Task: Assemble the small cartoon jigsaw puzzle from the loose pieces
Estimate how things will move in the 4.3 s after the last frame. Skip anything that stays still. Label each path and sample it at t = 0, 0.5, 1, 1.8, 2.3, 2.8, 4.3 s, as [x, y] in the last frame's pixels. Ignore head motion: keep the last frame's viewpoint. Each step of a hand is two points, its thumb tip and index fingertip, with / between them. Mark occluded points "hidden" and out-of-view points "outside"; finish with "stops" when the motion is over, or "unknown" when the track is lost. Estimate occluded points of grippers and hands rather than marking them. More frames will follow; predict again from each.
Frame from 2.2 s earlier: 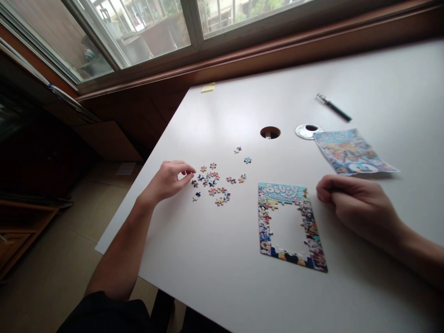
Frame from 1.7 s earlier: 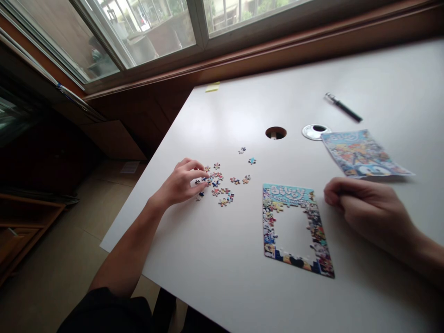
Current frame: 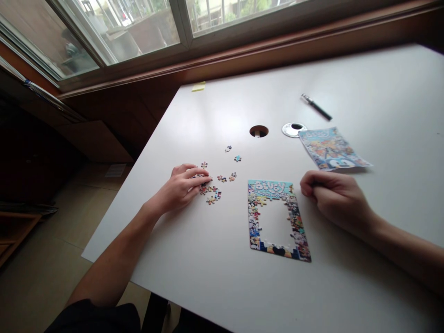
pink and red jigsaw piece: [207, 177] [207, 181] [236, 193] [279, 201] [277, 202] [279, 198] [272, 198]
left hand: [199, 184]/[213, 181] [204, 181]/[208, 181] [234, 196]/[243, 195] [281, 203]/[282, 193] [280, 202]/[275, 198] [277, 200]/[269, 198] [257, 200]/[266, 198]
right hand: [317, 193]/[310, 196] [316, 194]/[311, 197] [312, 191]/[307, 198] [286, 207]/[285, 201] [287, 207]/[287, 204] [292, 204]/[289, 202] [283, 200]/[281, 201]

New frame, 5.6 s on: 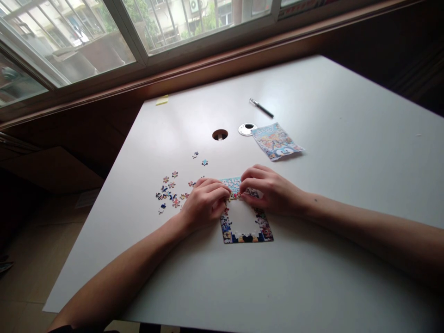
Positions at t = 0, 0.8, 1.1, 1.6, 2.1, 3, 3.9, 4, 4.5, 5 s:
left hand: [222, 198]/[230, 201] [225, 199]/[236, 200] [225, 199]/[236, 200] [227, 198]/[235, 199] [214, 192]/[228, 191] [225, 198]/[238, 199] stops
right hand: [244, 194]/[244, 194] [244, 196]/[241, 195] [244, 195]/[242, 196] [251, 190]/[241, 196] [254, 185]/[242, 186] [251, 186]/[241, 186] [251, 186]/[242, 187] [251, 186]/[241, 187] [250, 187]/[242, 187] [247, 181]/[250, 186]

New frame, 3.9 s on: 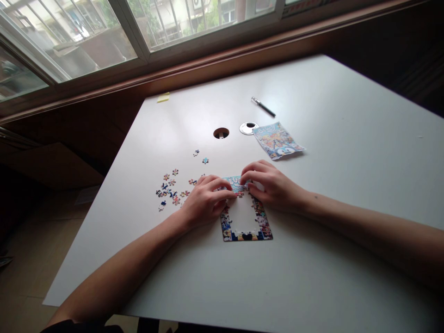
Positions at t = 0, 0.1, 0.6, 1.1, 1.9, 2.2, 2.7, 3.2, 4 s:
left hand: [225, 196]/[238, 197] [225, 196]/[238, 197] [225, 196]/[236, 197] [225, 196]/[237, 197] [185, 177]/[193, 175] [173, 175]/[180, 175] [167, 177]/[172, 176] [161, 173]/[165, 173] [192, 184]/[196, 182]
right hand: [252, 185]/[242, 186] [251, 185]/[242, 186] [250, 186]/[242, 186] [247, 180]/[250, 185] [251, 169]/[251, 171] [253, 164]/[251, 168] [256, 160]/[272, 173] stops

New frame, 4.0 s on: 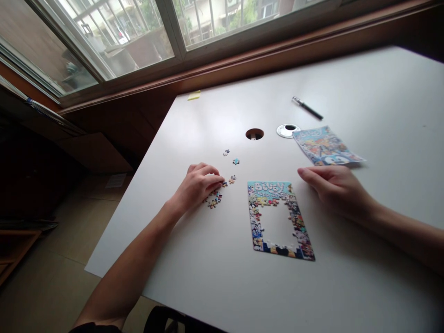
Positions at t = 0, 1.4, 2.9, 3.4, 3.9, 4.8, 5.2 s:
orange and dark blue jigsaw piece: [224, 183] [226, 183] [288, 207] [282, 213] [278, 229] [214, 182] [214, 182]
left hand: [221, 184]/[226, 183] [223, 182]/[222, 189] [254, 215]/[266, 204] [265, 225]/[275, 214] [279, 238]/[276, 233] [194, 171]/[197, 172] [189, 177]/[193, 178]
right hand: [299, 170]/[322, 187] [294, 178]/[323, 191] [296, 204]/[298, 206] [292, 212]/[297, 217] [285, 228]/[287, 233] [298, 190]/[293, 186] [299, 189]/[294, 186]

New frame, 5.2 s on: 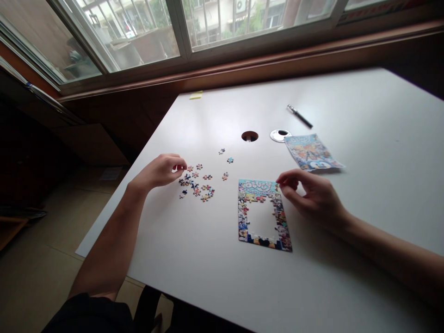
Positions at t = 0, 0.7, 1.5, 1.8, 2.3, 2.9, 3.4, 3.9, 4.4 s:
orange and pale blue jigsaw piece: [225, 176] [225, 176] [225, 176] [225, 176] [225, 176] [225, 176] [222, 183] stops
left hand: [184, 170]/[188, 172] [184, 169]/[189, 168] [187, 169]/[192, 169] [199, 174]/[204, 174] [196, 173]/[198, 175] [201, 180]/[205, 180] [219, 185]/[222, 188] [217, 184]/[220, 183] [204, 168]/[205, 168]

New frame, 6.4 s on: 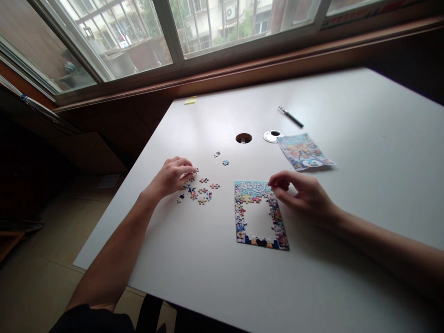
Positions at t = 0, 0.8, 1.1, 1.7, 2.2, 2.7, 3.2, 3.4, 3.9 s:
blue multicolored jigsaw piece: [209, 196] [209, 196] [209, 196] [209, 196] [209, 198] [264, 187] stops
left hand: [192, 174]/[197, 173] [186, 185]/[192, 186] [175, 178]/[176, 178] [183, 187]/[184, 189] [201, 201]/[203, 203] [266, 191]/[263, 187] [265, 189]/[264, 183] [265, 192]/[266, 184] [266, 197]/[260, 188]

